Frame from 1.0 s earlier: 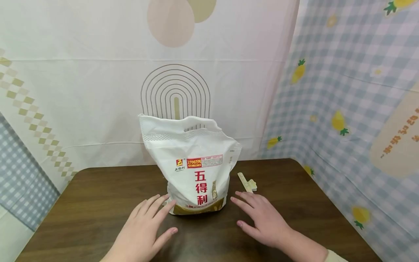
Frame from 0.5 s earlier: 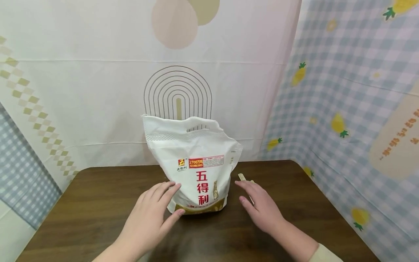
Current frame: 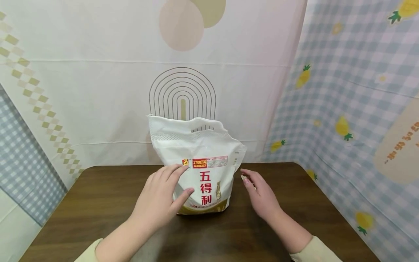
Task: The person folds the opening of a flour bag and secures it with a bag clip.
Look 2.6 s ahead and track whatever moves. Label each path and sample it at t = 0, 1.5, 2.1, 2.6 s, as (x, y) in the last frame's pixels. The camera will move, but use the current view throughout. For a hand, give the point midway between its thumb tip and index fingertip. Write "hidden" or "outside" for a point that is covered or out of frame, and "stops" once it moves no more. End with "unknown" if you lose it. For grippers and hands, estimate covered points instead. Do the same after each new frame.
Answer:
left hand: (193, 177) (203, 123) (204, 129) (205, 133)
right hand: (244, 174) (238, 159) stops

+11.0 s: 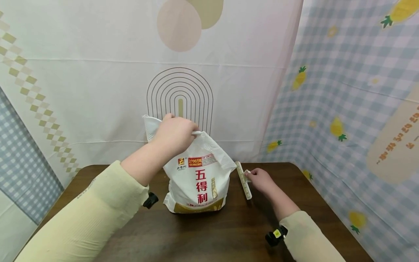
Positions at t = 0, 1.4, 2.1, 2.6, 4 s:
cream plastic bag clip: (244, 180) (242, 146) (239, 143) (231, 145) (218, 151)
right hand: (249, 175) (250, 146) (247, 145) (240, 147) (226, 151)

